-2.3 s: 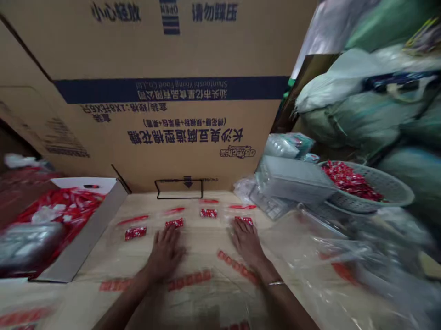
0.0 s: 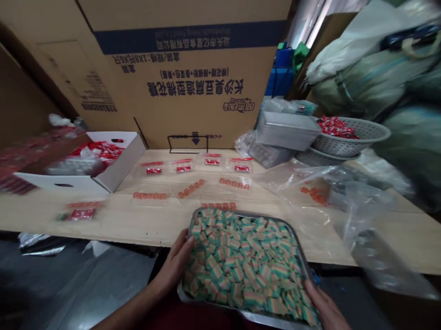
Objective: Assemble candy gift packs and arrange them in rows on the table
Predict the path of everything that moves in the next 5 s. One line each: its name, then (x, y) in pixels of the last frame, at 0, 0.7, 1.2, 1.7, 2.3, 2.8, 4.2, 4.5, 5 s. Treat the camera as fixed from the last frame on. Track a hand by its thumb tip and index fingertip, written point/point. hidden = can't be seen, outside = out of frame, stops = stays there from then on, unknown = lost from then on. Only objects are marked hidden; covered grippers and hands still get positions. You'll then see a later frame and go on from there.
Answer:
metal tray of green and tan sachets: (247, 266) (213, 196) (212, 194) (216, 203) stops
left hand: (192, 235)/(194, 228) (182, 179)/(181, 188) (191, 173)/(189, 170) (199, 182)/(201, 182) (207, 196)/(209, 195) (214, 190)/(211, 194) (212, 189)/(210, 193) (212, 192)/(210, 194) (214, 197)/(213, 198)
right hand: (298, 279)/(289, 277) (247, 196)/(238, 203) (243, 175)/(243, 176) (238, 183)/(234, 183) (221, 189)/(216, 184) (217, 191)/(214, 192) (217, 195)/(215, 198) (221, 200)/(218, 203) (214, 197)/(210, 201)

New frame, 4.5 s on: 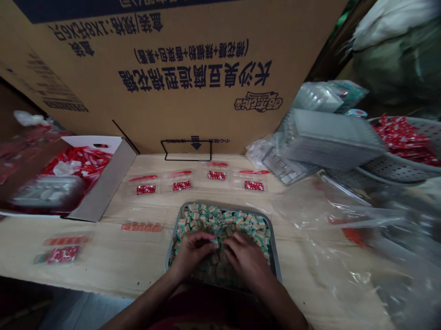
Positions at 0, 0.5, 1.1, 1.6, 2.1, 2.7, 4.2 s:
small green and tan sachet bunch: (215, 242) (217, 249) (213, 244) (211, 243) (214, 245) (220, 234) (237, 186)
left hand: (218, 246)/(216, 240) (221, 255)/(220, 249) (216, 249)/(212, 244) (215, 248)/(211, 242) (218, 248)/(216, 242) (220, 238)/(214, 235) (215, 228)/(218, 230)
right hand: (230, 246)/(226, 249) (221, 251)/(216, 256) (228, 237)/(222, 241) (226, 236)/(220, 238) (220, 245)/(217, 248) (221, 239)/(220, 234) (243, 199)/(238, 200)

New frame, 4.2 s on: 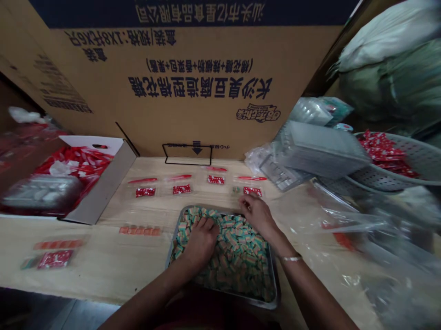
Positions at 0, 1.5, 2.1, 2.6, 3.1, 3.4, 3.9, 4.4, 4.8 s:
small green and tan sachet bunch: hidden (207, 244) (214, 246) (221, 252) (221, 251) (222, 249) (224, 244) (223, 249) (210, 247)
left hand: (215, 232)/(218, 234) (208, 239)/(204, 236) (216, 247)/(213, 242) (220, 250)/(216, 246) (222, 256)/(217, 246) (221, 250)/(215, 242) (220, 243)/(218, 240) (221, 249)/(219, 244) (211, 244)/(205, 239)
right hand: (242, 204)/(237, 205) (222, 248)/(217, 251) (231, 248)/(228, 255) (225, 251)/(224, 254) (222, 249)/(220, 250) (225, 245)/(224, 246) (225, 244)/(224, 241) (222, 246)/(222, 246) (219, 260)/(215, 264)

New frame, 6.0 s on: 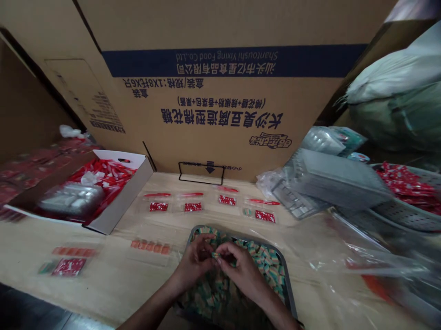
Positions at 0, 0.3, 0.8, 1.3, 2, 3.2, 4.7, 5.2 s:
small green and tan sachet bunch: (215, 256) (211, 243) (213, 198) stops
small green and tan sachet bunch: hidden hidden hidden hidden (207, 257) (208, 264) (228, 283) (223, 274)
left hand: (219, 262)/(214, 238) (213, 248)/(208, 229) (196, 225)/(192, 217) (205, 241)/(208, 244) (208, 257)/(203, 254) (206, 264)/(201, 261) (227, 286)/(226, 282) (222, 271)/(216, 266)
right hand: (220, 258)/(216, 256) (217, 248)/(212, 248) (214, 197)/(210, 198) (216, 198)/(212, 200) (217, 254)/(212, 256) (217, 257)/(212, 257) (228, 281)/(224, 286) (233, 285)/(229, 284)

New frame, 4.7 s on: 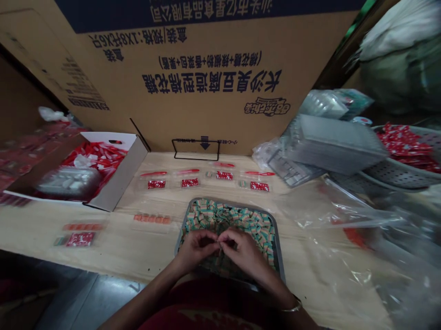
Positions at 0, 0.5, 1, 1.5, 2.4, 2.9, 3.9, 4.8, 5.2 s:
small green and tan sachet bunch: (218, 240) (213, 232) (218, 235) (204, 231) (174, 186) stops
left hand: (220, 244)/(220, 243) (215, 233)/(211, 230) (219, 238)/(215, 234) (206, 231)/(202, 230) (172, 199)/(175, 189) (177, 198)/(176, 189) (218, 236)/(216, 235) (219, 242)/(218, 238) (222, 247)/(222, 242)
right hand: (222, 242)/(218, 245) (226, 244)/(223, 244) (220, 238)/(219, 237) (208, 235)/(200, 230) (178, 187)/(173, 188) (197, 191)/(197, 193) (218, 236)/(216, 240) (222, 241)/(220, 246) (223, 239)/(219, 243)

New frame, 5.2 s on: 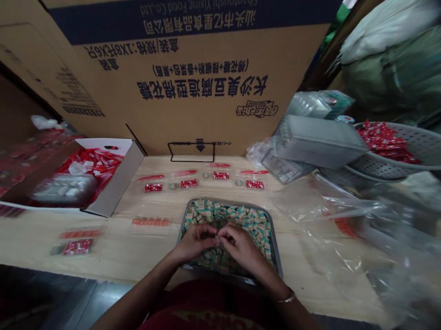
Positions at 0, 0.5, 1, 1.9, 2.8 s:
small green and tan sachet bunch: (217, 238) (217, 237) (192, 226) (136, 194) (140, 188)
left hand: (221, 244)/(221, 239) (222, 241)/(219, 236) (194, 234)/(192, 223) (138, 206)/(134, 197) (152, 209)/(151, 202)
right hand: (221, 236)/(218, 240) (227, 248)/(224, 254) (198, 230)/(196, 232) (138, 194)/(135, 196) (270, 242)/(273, 237)

